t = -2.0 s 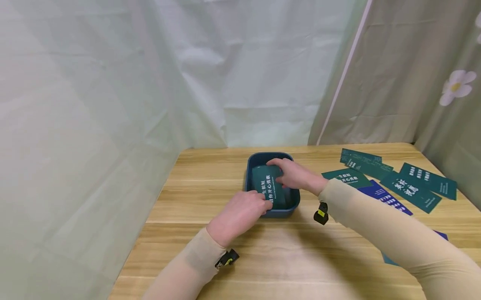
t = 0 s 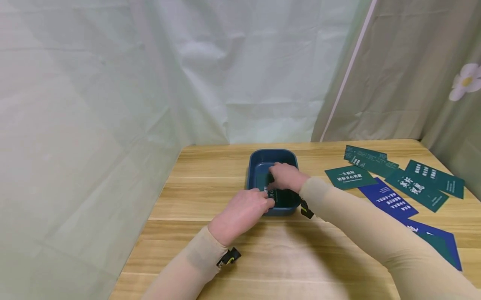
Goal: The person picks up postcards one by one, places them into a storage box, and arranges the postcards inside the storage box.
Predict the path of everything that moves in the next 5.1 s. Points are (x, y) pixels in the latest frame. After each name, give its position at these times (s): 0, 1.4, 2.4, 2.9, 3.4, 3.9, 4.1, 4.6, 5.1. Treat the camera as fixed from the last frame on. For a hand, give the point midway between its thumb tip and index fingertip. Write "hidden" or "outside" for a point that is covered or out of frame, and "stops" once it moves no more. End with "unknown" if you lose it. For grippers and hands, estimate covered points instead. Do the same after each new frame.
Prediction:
green postcard with four lines of white text: (434, 246) (434, 246) (434, 246) (434, 246) (434, 246) (434, 246) (417, 249) (411, 246) (386, 235)
right hand: (261, 182) (259, 183) (264, 168) (293, 170) (334, 185) (366, 203) (375, 211) (371, 215) (353, 207)

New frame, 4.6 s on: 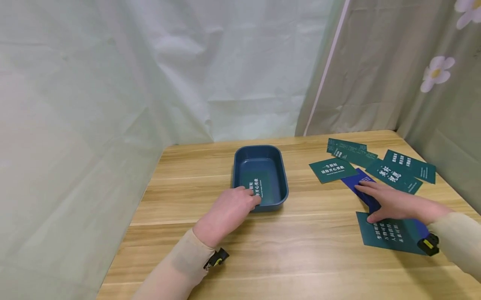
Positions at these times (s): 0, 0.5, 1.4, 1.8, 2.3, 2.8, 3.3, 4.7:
green postcard with four lines of white text: (391, 232) (367, 225) (341, 219) (342, 219) (341, 219) (341, 218) (341, 219) (342, 204)
right hand: (354, 205) (337, 198) (324, 198) (325, 207) (324, 207) (319, 204) (319, 199) (321, 177)

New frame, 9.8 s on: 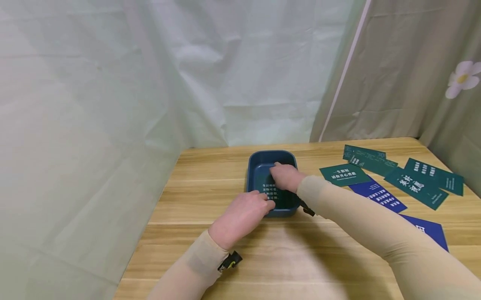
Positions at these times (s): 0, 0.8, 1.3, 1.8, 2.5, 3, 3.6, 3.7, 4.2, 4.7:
blue postcard with large white characters: (428, 230) (428, 230) (428, 230) (428, 230) (428, 230) (428, 230) (428, 230) (428, 230) (428, 230) (412, 236)
right hand: (266, 178) (266, 180) (267, 179) (265, 173) (283, 165) (314, 173) (351, 186) (353, 187) (373, 203) (386, 221)

